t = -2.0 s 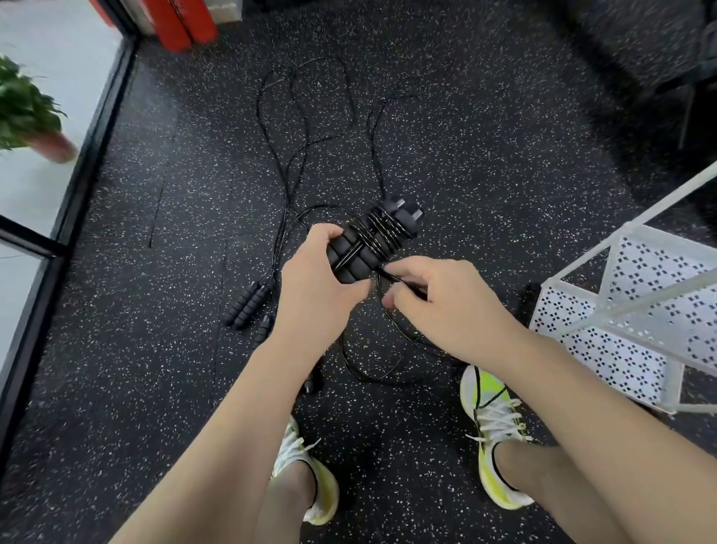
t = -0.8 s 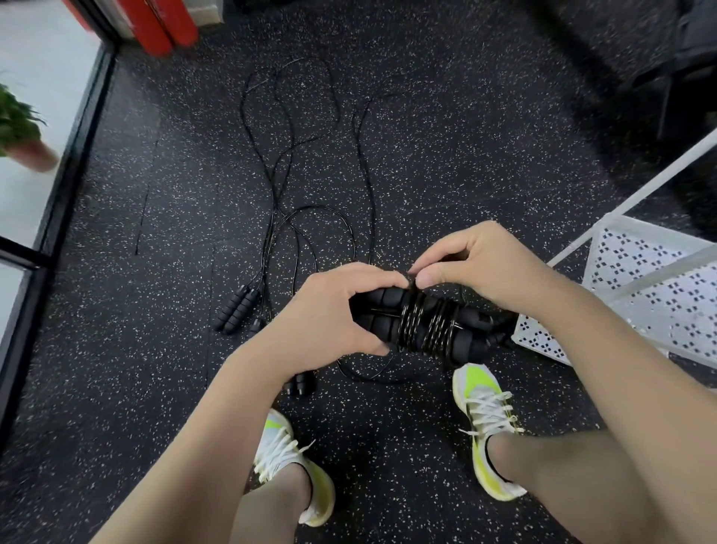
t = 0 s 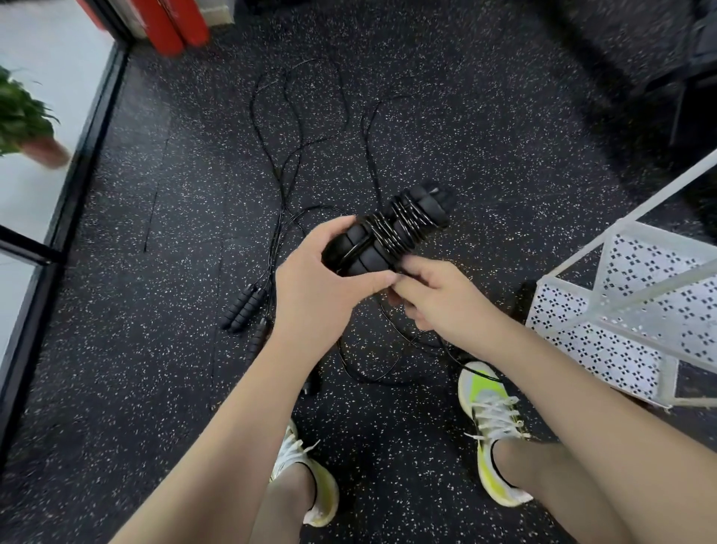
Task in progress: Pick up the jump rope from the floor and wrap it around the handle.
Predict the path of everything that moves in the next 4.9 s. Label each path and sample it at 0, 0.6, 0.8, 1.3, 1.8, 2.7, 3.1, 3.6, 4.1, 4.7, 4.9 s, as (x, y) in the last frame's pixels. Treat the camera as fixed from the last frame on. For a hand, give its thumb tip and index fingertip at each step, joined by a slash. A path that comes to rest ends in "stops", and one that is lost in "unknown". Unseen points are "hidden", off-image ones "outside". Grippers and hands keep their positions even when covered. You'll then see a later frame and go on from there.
black jump rope with foam handles: (388, 233) (396, 239) (380, 245) (393, 294) (423, 338) (405, 230) (403, 232) (406, 228) (364, 217) (389, 221) (393, 223)
left hand: (393, 278)/(359, 218) (375, 281)/(358, 222) (362, 282)/(347, 227) (371, 325)/(382, 274) (375, 352)/(404, 297) (386, 273)/(367, 221) (373, 284)/(369, 235) (399, 281)/(379, 239) (372, 259)/(371, 233) (385, 264)/(378, 227) (384, 271)/(380, 227)
right hand: (389, 278)/(381, 290) (394, 273)/(402, 303) (389, 290)/(387, 288) (402, 289)/(404, 279) (412, 291)/(412, 280) (386, 277)/(384, 293) (383, 283)/(386, 288) (394, 269)/(388, 274) (383, 268)/(376, 254) (411, 249)/(402, 231) (410, 245)/(399, 236)

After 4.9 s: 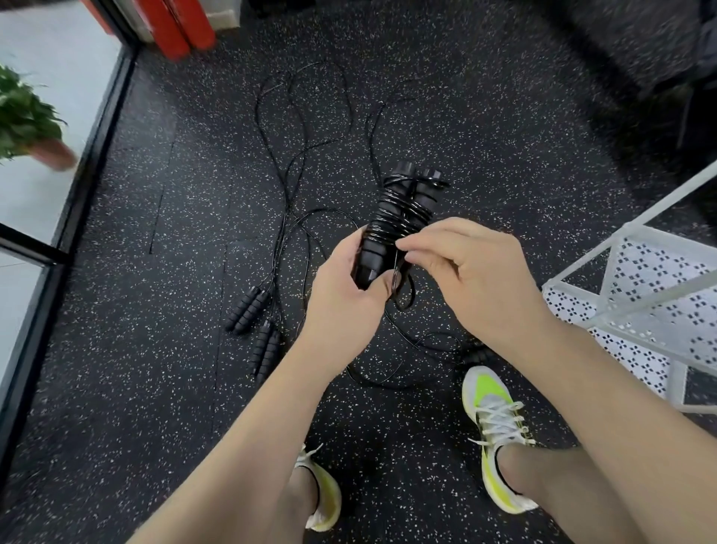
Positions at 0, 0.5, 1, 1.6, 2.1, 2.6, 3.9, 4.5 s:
black jump rope with foam handles: (398, 227) (402, 230) (405, 239) (399, 231) (404, 236) (408, 228) (416, 237) (411, 243)
left hand: (388, 275)/(384, 231) (404, 275)/(387, 233) (409, 285)/(401, 241) (406, 278)/(382, 235) (406, 284)/(392, 238) (407, 276)/(400, 229) (402, 286)/(419, 240) (416, 293)/(407, 249)
right hand: (415, 250)/(404, 240) (413, 255)/(410, 246) (406, 264)/(415, 266) (406, 267)/(406, 252) (402, 259)/(411, 257) (413, 255)/(422, 251) (415, 260)/(433, 257) (418, 260)/(433, 258)

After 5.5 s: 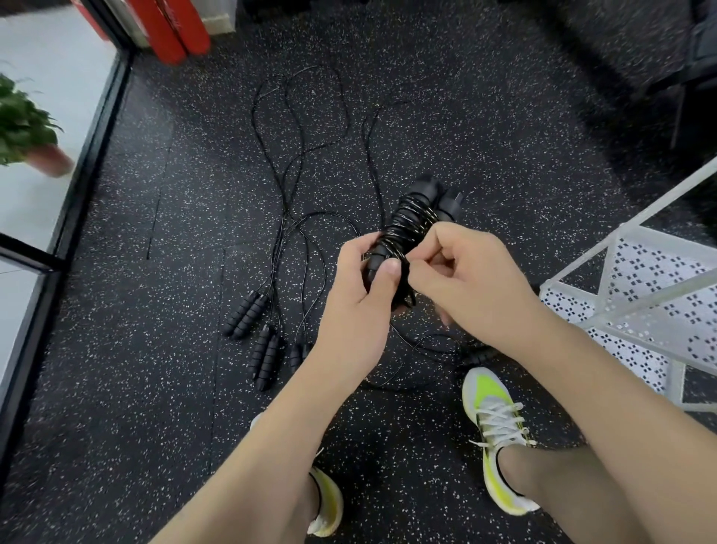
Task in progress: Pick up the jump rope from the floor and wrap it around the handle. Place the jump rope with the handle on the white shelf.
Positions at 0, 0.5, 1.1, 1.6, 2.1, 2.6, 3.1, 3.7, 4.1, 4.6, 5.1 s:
black jump rope with foam handles: (408, 236) (409, 243) (408, 245) (410, 237) (404, 246) (399, 253) (404, 251) (432, 258) (513, 294) outside outside
left hand: (394, 261)/(392, 237) (394, 269)/(389, 245) (391, 264)/(391, 244) (357, 249)/(385, 241) (386, 258)/(387, 242) (392, 266)/(383, 247) (391, 261)/(389, 250) (416, 268)/(415, 259) (536, 312)/(498, 314) outside unknown
right hand: (406, 267)/(415, 272) (423, 264)/(414, 260) (416, 262)/(416, 268) (432, 245)/(441, 252) (414, 240)/(433, 252) (407, 252)/(410, 247) (437, 217)/(437, 218) (455, 218)/(451, 203) (560, 250)/(543, 246) outside unknown

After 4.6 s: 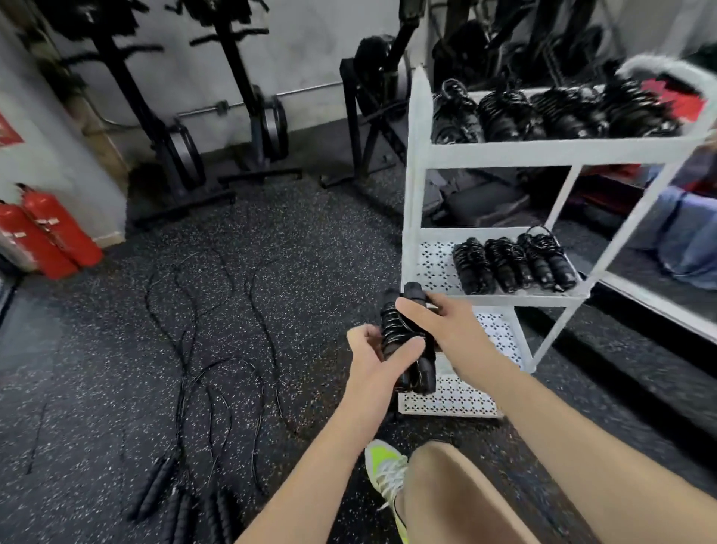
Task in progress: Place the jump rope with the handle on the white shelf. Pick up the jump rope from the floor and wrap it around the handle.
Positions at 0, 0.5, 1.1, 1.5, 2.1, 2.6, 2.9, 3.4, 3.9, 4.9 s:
black jump rope with foam handles: (408, 339) (467, 282) (437, 258) (438, 261) (438, 259) (439, 255) (439, 255) (439, 255) hidden hidden
black jump rope with foam handles: (223, 516) (223, 516) (223, 516) (223, 516) (223, 516) (223, 516) (223, 516) (223, 516) (223, 516) (220, 502)
left hand: (424, 342)/(388, 333) (501, 269)/(467, 259) (454, 256)/(427, 237) (450, 254)/(426, 239) (453, 260)/(433, 242) (441, 285)/(442, 265) (342, 367)/(350, 344) (208, 460)/(208, 441) (205, 506)/(201, 499) (240, 510)/(198, 510)
right hand: (399, 303)/(398, 308) (473, 238)/(462, 250) (459, 243)/(460, 256) (463, 264)/(457, 253) (464, 263)/(457, 246) (459, 286)/(443, 280) (366, 360)/(352, 368) (241, 455)/(237, 449) (240, 497)/(242, 497) (250, 502)/(251, 502)

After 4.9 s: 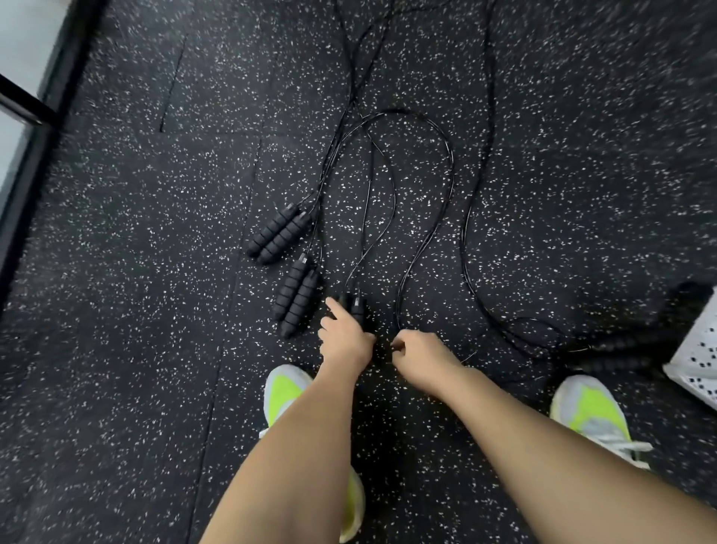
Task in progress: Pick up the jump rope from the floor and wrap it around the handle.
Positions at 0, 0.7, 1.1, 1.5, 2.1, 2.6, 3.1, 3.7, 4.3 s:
black jump rope with foam handles: (352, 311) (480, 285) hidden outside hidden hidden hidden hidden hidden
left hand: (372, 336)/(324, 301) (554, 349)/(446, 267) unknown
right hand: (396, 349)/(392, 343) (537, 342)/(568, 219) unknown

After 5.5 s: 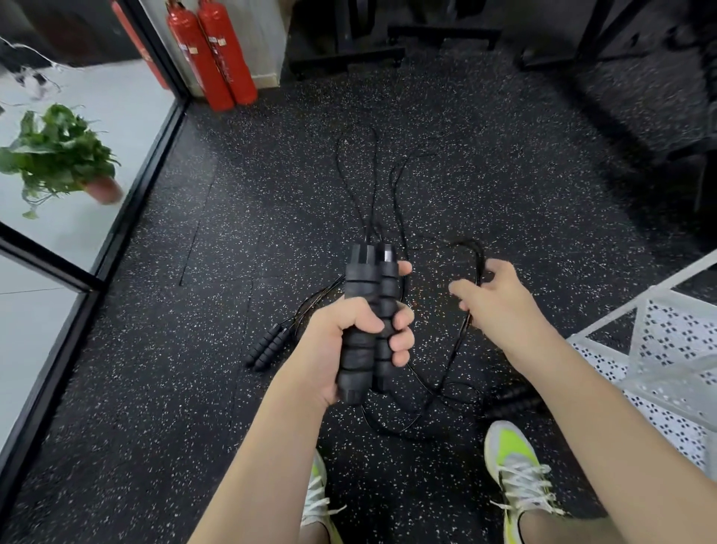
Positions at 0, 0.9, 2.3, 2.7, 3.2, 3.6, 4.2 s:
black jump rope with foam handles: (369, 321) (378, 327) (355, 293) (386, 297) (418, 319) (433, 341) (432, 338)
left hand: (387, 326)/(423, 272) (421, 329)/(405, 301) (379, 277)/(363, 256) (422, 290)/(410, 264) (428, 328)/(381, 251) (426, 362)/(421, 322) (416, 362)/(418, 318)
right hand: (452, 278)/(476, 255) (443, 277)/(440, 273) (430, 281)/(387, 320) (437, 284)/(422, 337) (457, 274)/(475, 305) (436, 297)/(459, 319) (446, 305)/(454, 330)

